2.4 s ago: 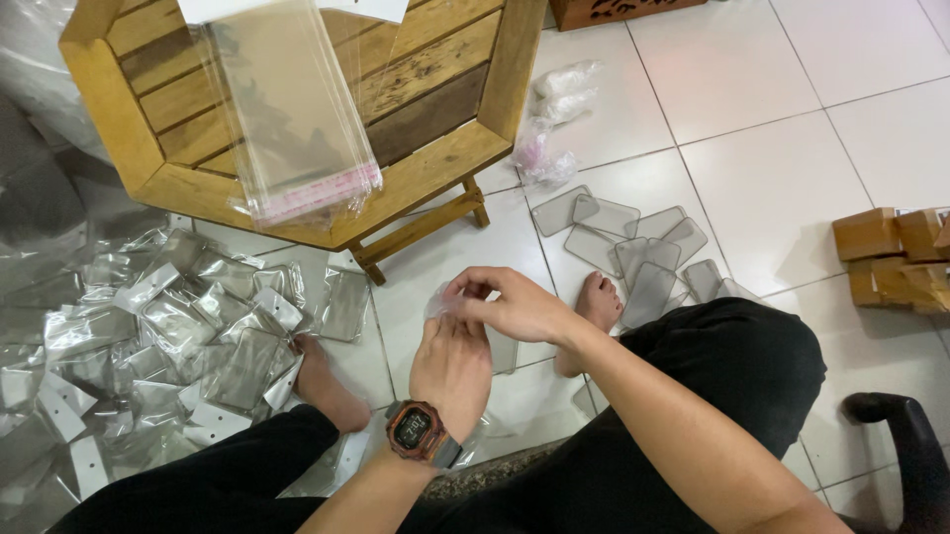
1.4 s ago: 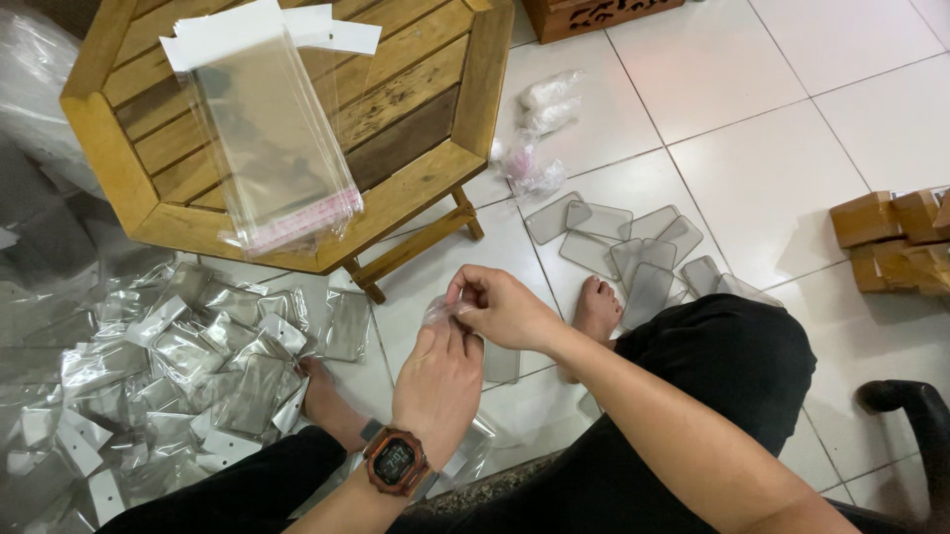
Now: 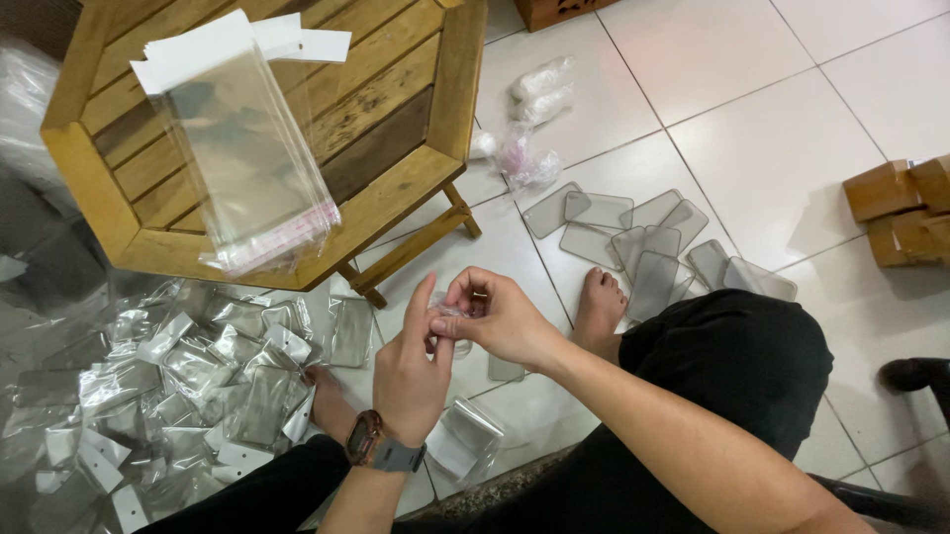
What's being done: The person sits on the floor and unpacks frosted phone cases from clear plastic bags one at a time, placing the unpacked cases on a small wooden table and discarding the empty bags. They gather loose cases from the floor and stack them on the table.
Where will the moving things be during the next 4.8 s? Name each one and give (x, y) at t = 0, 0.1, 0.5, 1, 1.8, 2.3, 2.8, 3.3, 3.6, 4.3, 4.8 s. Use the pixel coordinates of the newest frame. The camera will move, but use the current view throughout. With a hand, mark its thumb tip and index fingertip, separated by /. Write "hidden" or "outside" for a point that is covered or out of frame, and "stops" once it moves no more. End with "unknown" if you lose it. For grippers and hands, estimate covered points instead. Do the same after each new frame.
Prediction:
crumpled wad of pinkish plastic strips: (447, 316) (460, 314) (494, 303) (531, 310) (539, 386) (526, 331) (471, 294) (455, 329) (445, 342) (458, 340) (452, 350)
left hand: (450, 327)/(428, 277) (464, 333)/(445, 275) (453, 317)/(460, 292) (390, 231)/(377, 219) (394, 237)/(386, 226) (422, 237)/(415, 222) (466, 302)/(468, 291) (454, 363)/(454, 346) (438, 360)/(441, 342) (439, 362)/(441, 357) (439, 369)/(450, 332)
right hand: (439, 324)/(451, 308) (454, 316)/(461, 302) (508, 296)/(513, 284) (544, 310)/(557, 303) (566, 405)/(565, 390) (539, 332)/(548, 322) (479, 304)/(485, 298) (462, 333)/(465, 313) (451, 342)/(431, 296) (467, 347)/(457, 323) (456, 343)/(446, 323)

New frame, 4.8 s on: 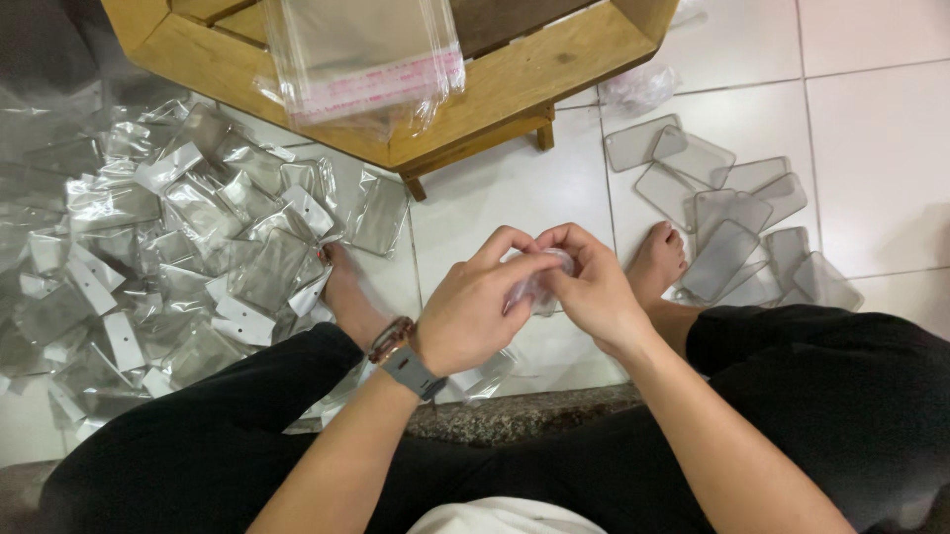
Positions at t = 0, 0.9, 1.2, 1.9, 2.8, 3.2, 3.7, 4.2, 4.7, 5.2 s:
crumpled wad of pinkish plastic strips: (540, 282) (562, 269) (568, 279) (598, 259) (583, 230) (583, 238) (576, 254) (572, 248) (577, 266) (568, 273)
left hand: (529, 301)/(556, 265) (365, 242)/(326, 224) (356, 247)/(336, 244) (532, 376)/(532, 377) (571, 239)/(590, 222) (578, 257)/(594, 224) (558, 249)/(581, 225) (577, 250)/(587, 223) (580, 280)/(597, 248) (572, 295)/(597, 253)
right hand: (538, 271)/(532, 246) (574, 263)/(578, 255) (582, 274)/(582, 265) (609, 255)/(614, 245) (586, 234)/(582, 225) (570, 247)/(589, 243) (564, 266)/(587, 230) (572, 262)/(589, 223) (570, 271)/(577, 237) (566, 276)/(560, 255)

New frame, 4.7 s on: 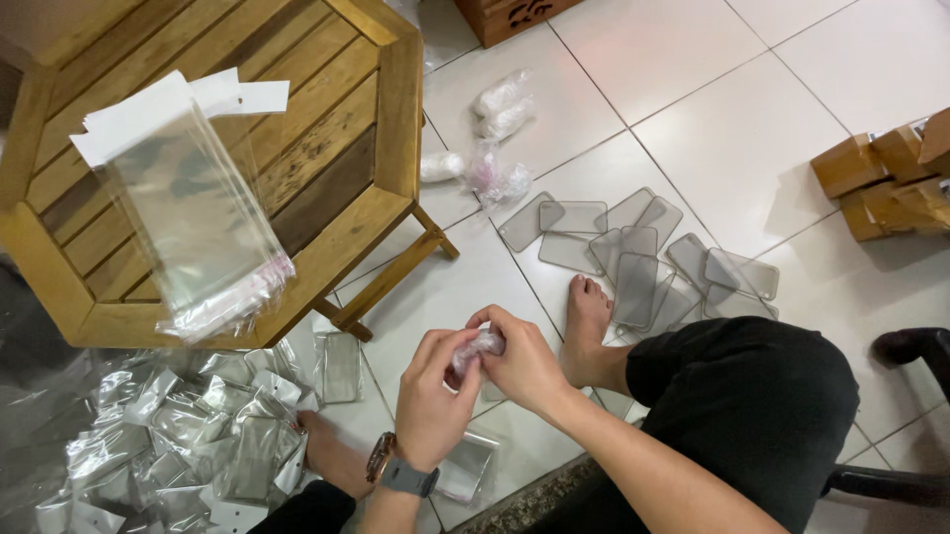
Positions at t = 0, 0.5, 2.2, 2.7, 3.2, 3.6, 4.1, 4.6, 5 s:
crumpled wad of pinkish plastic strips: (475, 350) (472, 359) hidden hidden hidden (671, 205) (650, 232) (568, 216) (536, 262)
small plastic bag of pink scraps: (482, 174) (482, 174) (482, 174) (482, 174) (482, 174) (482, 174) (492, 180) (503, 188) (521, 264)
heap of clear bagged cases with white headers: (186, 438) (186, 438) (153, 522) (134, 509) (185, 450) stops
left hand: (475, 362)/(475, 331) (470, 377)/(473, 336) (307, 487)/(268, 451) (231, 513)/(221, 483) (189, 484)/(194, 460) (495, 355)/(502, 320) (507, 158)/(485, 119) (499, 189)/(494, 184) (510, 256)/(513, 234)

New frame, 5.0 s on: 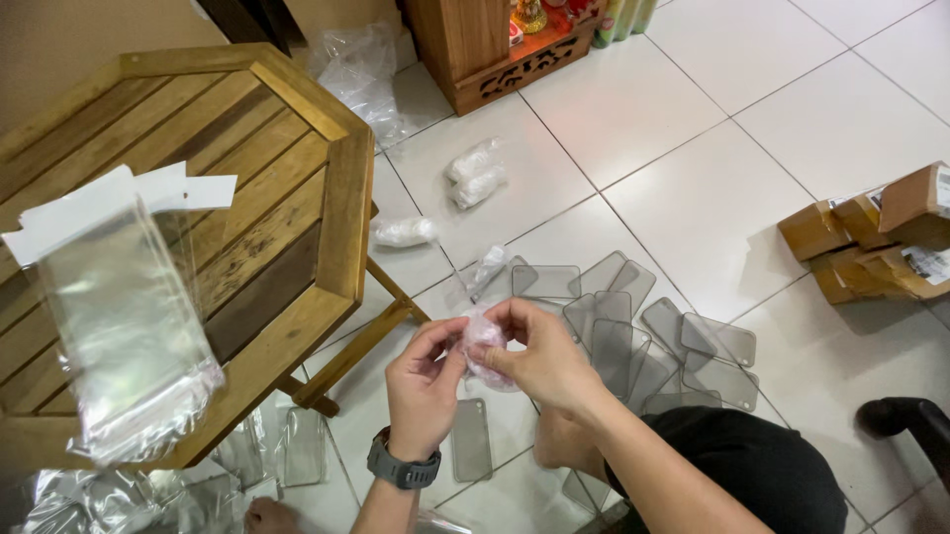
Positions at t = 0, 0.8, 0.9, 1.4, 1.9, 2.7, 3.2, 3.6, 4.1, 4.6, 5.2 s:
crumpled wad of pinkish plastic strips: (491, 353) (466, 350) (467, 355) hidden hidden hidden hidden hidden hidden hidden hidden
small plastic bag of pink scraps: (484, 344) (455, 348) (457, 355) (553, 240) (579, 223) stops
bunch of empty clear bags with white headers: outside outside outside outside outside (427, 455) (470, 315) (467, 301) (472, 304) (475, 306) (498, 280)
left hand: (464, 346)/(467, 322) (447, 374)/(448, 341) (450, 378)/(453, 345) (442, 385)/(415, 355) outside/(442, 476) (389, 468)/(420, 462) (421, 437)/(412, 396) (358, 452)/(352, 433) (356, 456)/(372, 445) (373, 452)/(399, 404) (340, 454)/(355, 439)
right hand: (474, 351)/(481, 321) (469, 358)/(471, 321) (474, 358)/(469, 326) (494, 330)/(500, 269) (468, 375)/(458, 325) (417, 384)/(435, 316) (454, 339)/(430, 337) (467, 284)/(446, 288) (472, 276)/(447, 279) (487, 269)/(460, 269) (505, 254)/(473, 240)

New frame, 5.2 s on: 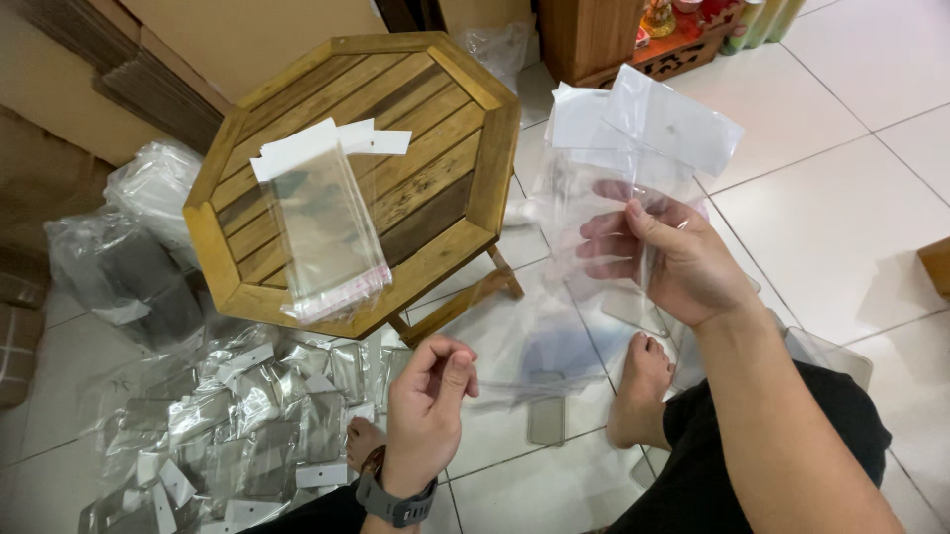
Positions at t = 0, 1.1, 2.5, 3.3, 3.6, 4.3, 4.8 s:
bunch of empty clear bags with white headers: (616, 237) (359, 224) hidden hidden hidden (360, 243) (360, 243)
first stack of frosted gray phone cases: hidden (711, 324) (711, 324) (788, 291) (784, 305) (365, 151) (231, 198)
left hand: (466, 355)/(475, 350) (319, 223)/(315, 169) (562, 417)/(535, 407) (743, 384)/(711, 339) (756, 421)/(727, 379) (401, 170)/(371, 120) (272, 160)/(257, 168)
right hand: (633, 206)/(601, 197) (536, 240)/(528, 215) (866, 449)/(911, 471) (751, 385)/(757, 387) (775, 401)/(758, 397) (773, 331)/(758, 326) (734, 420)/(740, 421)

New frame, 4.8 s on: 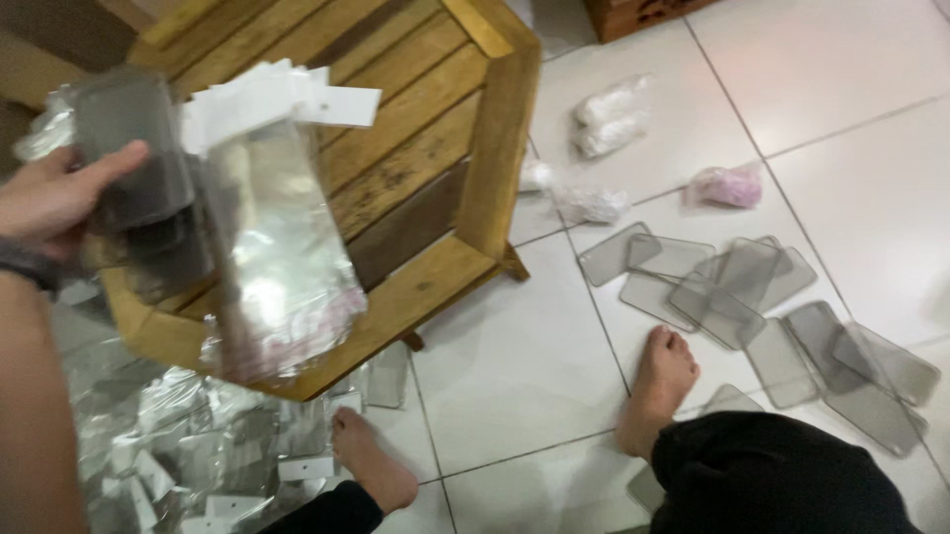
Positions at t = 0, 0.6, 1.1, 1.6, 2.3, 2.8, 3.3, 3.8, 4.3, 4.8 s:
second stack of frosted gray phone cases: (690, 279) (690, 279) (690, 270) (651, 306) (780, 289) (767, 362) (722, 319) (526, 382) (723, 438) hidden
third stack of frosted gray phone cases: (858, 371) (858, 371) (858, 371) (858, 371) (843, 372) (848, 484) (748, 512) (806, 486) (727, 411) (723, 449)
left hand: (173, 134)/(163, 139) (640, 344)/(649, 308) (687, 276)/(688, 248) (651, 313)/(638, 298) (800, 302)/(764, 266) (764, 360)/(783, 354) (720, 343)/(711, 302) (545, 399)/(532, 379) (694, 292)/(709, 313) (696, 280)/(695, 298)
right hand: (768, 431)/(771, 426) (776, 371)/(803, 345) (717, 311)/(775, 267) (723, 356)/(726, 349) (811, 369)/(853, 318) (832, 484)/(820, 451) (738, 530)/(748, 481) (786, 461)/(776, 457) (698, 395)/(720, 401) (710, 430)/(713, 430)

